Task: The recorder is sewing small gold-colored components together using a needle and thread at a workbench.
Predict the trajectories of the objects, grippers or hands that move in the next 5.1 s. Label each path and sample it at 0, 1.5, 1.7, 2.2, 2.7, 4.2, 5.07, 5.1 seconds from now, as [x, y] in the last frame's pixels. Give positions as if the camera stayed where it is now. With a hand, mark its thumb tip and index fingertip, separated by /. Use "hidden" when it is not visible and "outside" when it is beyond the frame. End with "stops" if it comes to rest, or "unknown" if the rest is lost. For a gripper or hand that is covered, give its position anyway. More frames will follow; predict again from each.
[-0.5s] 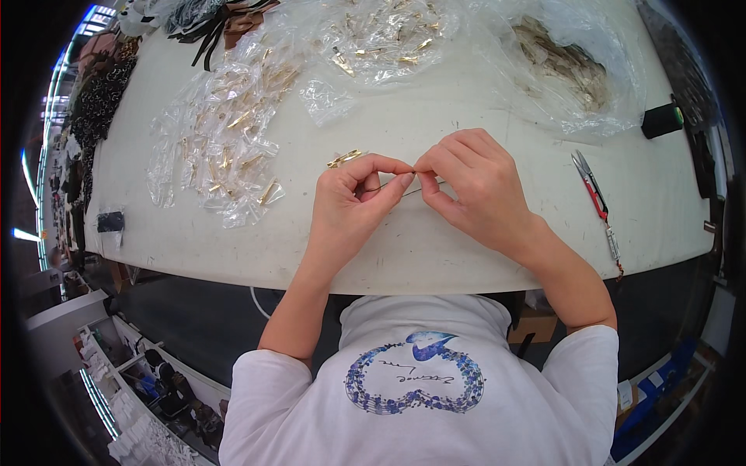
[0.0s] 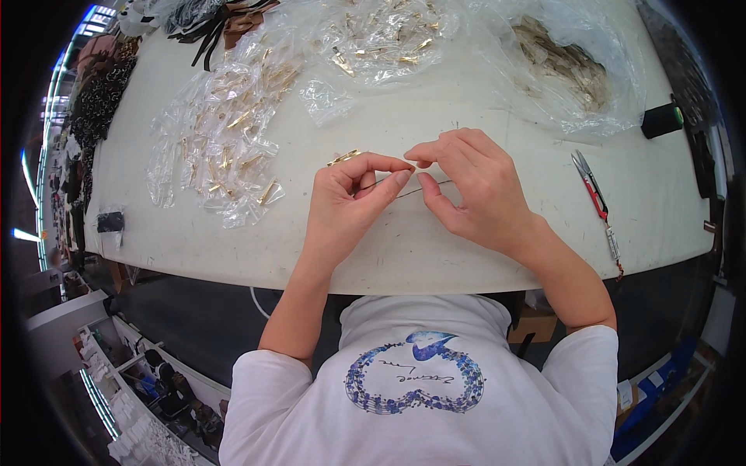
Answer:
black thread with needle: [408, 192] [415, 195] [415, 193] [369, 173] [361, 203] hidden [501, 127] [501, 127]
gold metal clip: [344, 157] [344, 157] [344, 157] [344, 157] [344, 157] [416, 159] [420, 168] [416, 170]
left hand: [403, 177]/[403, 172] [404, 184]/[409, 182] [394, 177]/[404, 173] [336, 139]/[350, 135] [330, 156]/[335, 165] [405, 181]/[398, 159] [403, 186]/[405, 185] [402, 186]/[405, 184]
right hand: [429, 178]/[424, 165] [429, 185]/[427, 177] [429, 164]/[420, 153] [413, 188]/[399, 180] [416, 213]/[407, 208] [435, 155]/[441, 158] [526, 51]/[534, 52] [531, 51]/[537, 53]

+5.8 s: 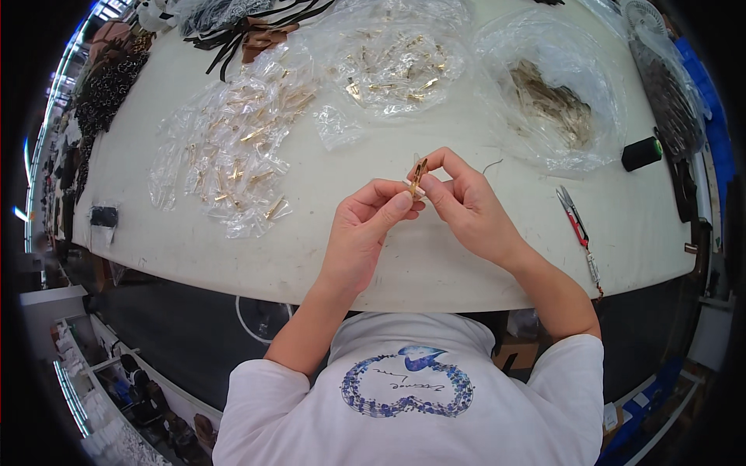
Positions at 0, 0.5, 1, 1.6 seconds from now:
gold metal clip: [417, 178] [405, 187] [388, 188] [405, 195]
small sheer beige strip: [417, 164] [414, 187] [416, 178] [402, 203]
left hand: [404, 197]/[414, 190] [391, 204]/[401, 203] [374, 199]/[388, 198] [390, 209]/[396, 204]
right hand: [426, 177]/[418, 182] [422, 189]/[419, 197] [431, 178]/[426, 184] [423, 192]/[419, 200]

